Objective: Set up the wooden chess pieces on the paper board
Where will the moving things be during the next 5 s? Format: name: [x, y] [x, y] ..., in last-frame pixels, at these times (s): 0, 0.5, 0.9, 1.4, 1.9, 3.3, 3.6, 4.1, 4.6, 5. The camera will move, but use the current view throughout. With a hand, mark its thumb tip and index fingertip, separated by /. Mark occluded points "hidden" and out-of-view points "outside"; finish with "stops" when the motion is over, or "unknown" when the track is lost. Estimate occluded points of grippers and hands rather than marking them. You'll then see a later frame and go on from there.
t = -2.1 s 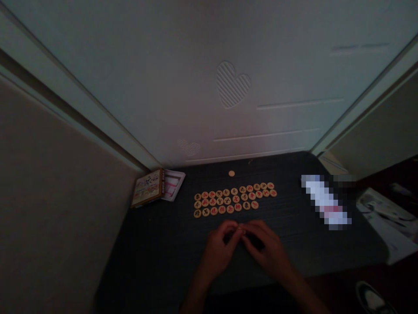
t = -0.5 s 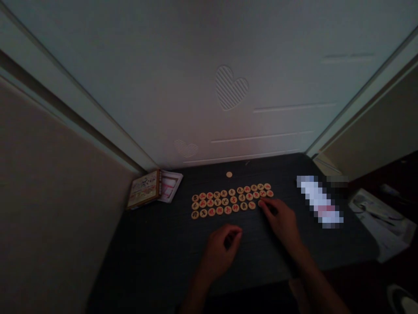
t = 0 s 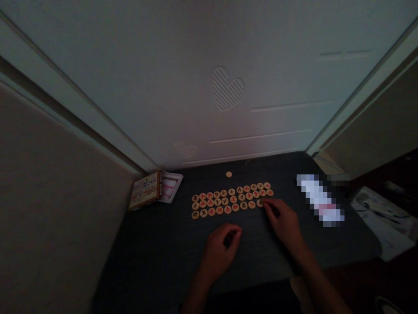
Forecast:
round wooden chess piece: [229, 174] [229, 174] [233, 181] [240, 193] [241, 229] [271, 205] [267, 203] stops
left hand: [240, 233]/[243, 234] [238, 210]/[240, 208] [236, 170]/[235, 163] [238, 190]/[244, 185] [241, 233]/[244, 228] [242, 231]/[244, 229] [242, 232]/[245, 230] [242, 232]/[245, 231] [184, 197]/[182, 191] [177, 191]/[175, 191]
right hand: [265, 206]/[262, 202] [267, 215]/[261, 207] [269, 220]/[262, 214] [271, 219]/[264, 214] [250, 234]/[243, 227] [273, 203]/[272, 202] [268, 201]/[270, 202] [272, 209]/[269, 204] [270, 220]/[266, 214] [270, 220]/[266, 214]

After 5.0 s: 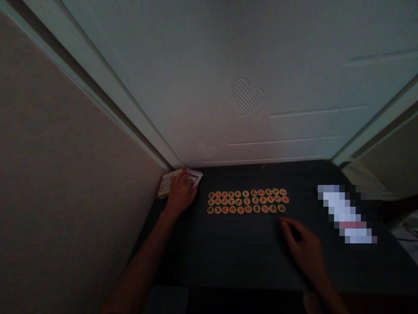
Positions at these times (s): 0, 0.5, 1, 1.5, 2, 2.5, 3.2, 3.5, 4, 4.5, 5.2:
white box tray with folded paper board: [193, 179] [188, 166] [262, 200] [260, 246] [252, 248] [254, 250] [253, 251] [253, 247] [255, 243] [252, 240] [253, 239]
printed chess box lid: [169, 183] [169, 183] [169, 183] [181, 178] [202, 170] [242, 174] stops
left hand: [197, 186]/[195, 186] [194, 177]/[192, 169] [259, 226]/[267, 223] [191, 177]/[177, 173] [208, 179]/[194, 165] [257, 182]/[245, 169] [237, 177]/[239, 173] [245, 231]/[240, 214] [237, 240]/[238, 237] [238, 229]/[233, 211] [236, 251]/[241, 234]
right hand: [284, 227]/[280, 220] [283, 226]/[280, 220] [276, 219]/[280, 202] [271, 231]/[266, 223] [266, 233]/[260, 226] [266, 233]/[260, 228] [266, 234]/[260, 229] [263, 228]/[260, 223] [265, 245]/[259, 235] [266, 235]/[267, 219] [270, 247]/[265, 234]

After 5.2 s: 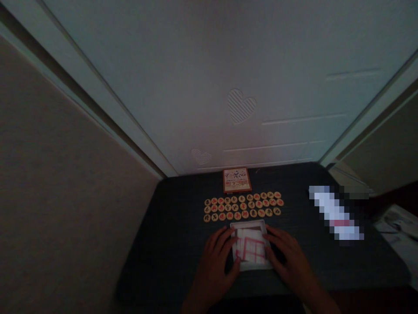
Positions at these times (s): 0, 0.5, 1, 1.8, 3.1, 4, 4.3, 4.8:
round wooden chess piece: [207, 218] [207, 218] [207, 218] [207, 219] [235, 230] stops
left hand: [236, 258]/[240, 241] [235, 259]/[239, 242] [232, 257]/[236, 243] [208, 224]/[205, 216] [236, 234]/[237, 227] [235, 233]/[235, 228] [235, 232]/[235, 228] [234, 240]/[236, 232]
right hand: [269, 252]/[263, 238] [269, 252]/[264, 238] [285, 223]/[283, 212] [283, 223]/[280, 213] [265, 237]/[261, 228] [265, 236]/[261, 230] stops

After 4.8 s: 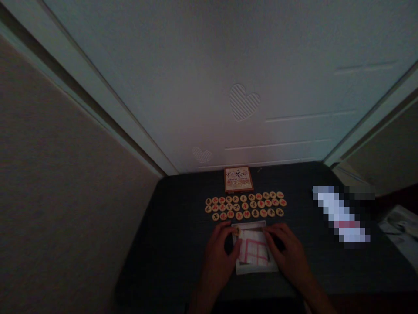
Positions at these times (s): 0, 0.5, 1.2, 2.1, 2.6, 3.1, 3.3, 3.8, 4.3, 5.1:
left hand: [235, 241]/[237, 232] [237, 236]/[239, 231] [221, 231]/[231, 215] [234, 240]/[237, 232] [230, 238]/[235, 231] [228, 236]/[231, 235] [214, 227]/[217, 225] [218, 222]/[221, 219] [238, 209]/[238, 211] [236, 206]/[235, 206]
right hand: [268, 236]/[263, 233] [268, 237]/[263, 233] [267, 239]/[263, 238] [270, 234]/[265, 231] [270, 234]/[266, 232] [287, 222]/[284, 216] stops

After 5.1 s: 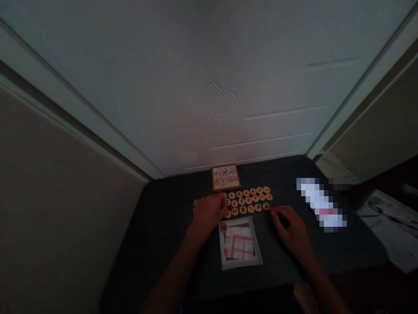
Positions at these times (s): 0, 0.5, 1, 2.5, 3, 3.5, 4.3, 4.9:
round wooden chess piece: hidden hidden hidden [220, 201] [226, 200] [227, 235] [229, 241] [225, 239]
left hand: [224, 205]/[224, 205] [229, 203]/[229, 204] [229, 204]/[229, 203] [222, 206]/[227, 204] [229, 204]/[234, 200] [230, 241]/[232, 226] [222, 247]/[223, 237] [219, 246]/[222, 241]
right hand: [274, 214]/[270, 211] [274, 214]/[270, 211] [273, 214]/[270, 211] [274, 214]/[270, 211] [274, 214]/[270, 211] [274, 217]/[270, 212] [242, 250]/[234, 244] [228, 244]/[227, 243]

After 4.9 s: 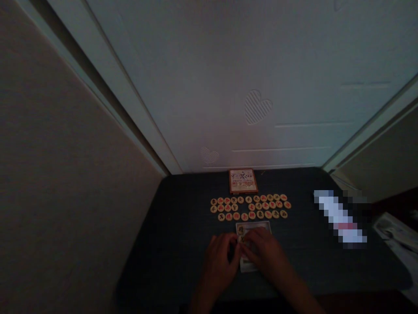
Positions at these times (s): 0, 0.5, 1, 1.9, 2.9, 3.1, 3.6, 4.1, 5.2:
round wooden chess piece: [221, 217] [221, 217] [221, 217] [221, 227] [261, 246] [263, 236] [250, 229] stops
left hand: [237, 247]/[239, 242] [236, 245]/[239, 244] [220, 224]/[220, 219] [224, 230]/[221, 223] [261, 261]/[257, 245] [243, 238]/[240, 224] [239, 237]/[243, 230] [239, 236]/[243, 230] [242, 245]/[245, 231]
right hand: [245, 246]/[245, 245] [250, 247]/[245, 244] [279, 236]/[275, 230] [280, 235]/[275, 231] [266, 250]/[266, 249] [264, 238]/[263, 235] [252, 230]/[251, 232] [251, 233]/[249, 234] [253, 239]/[249, 236]

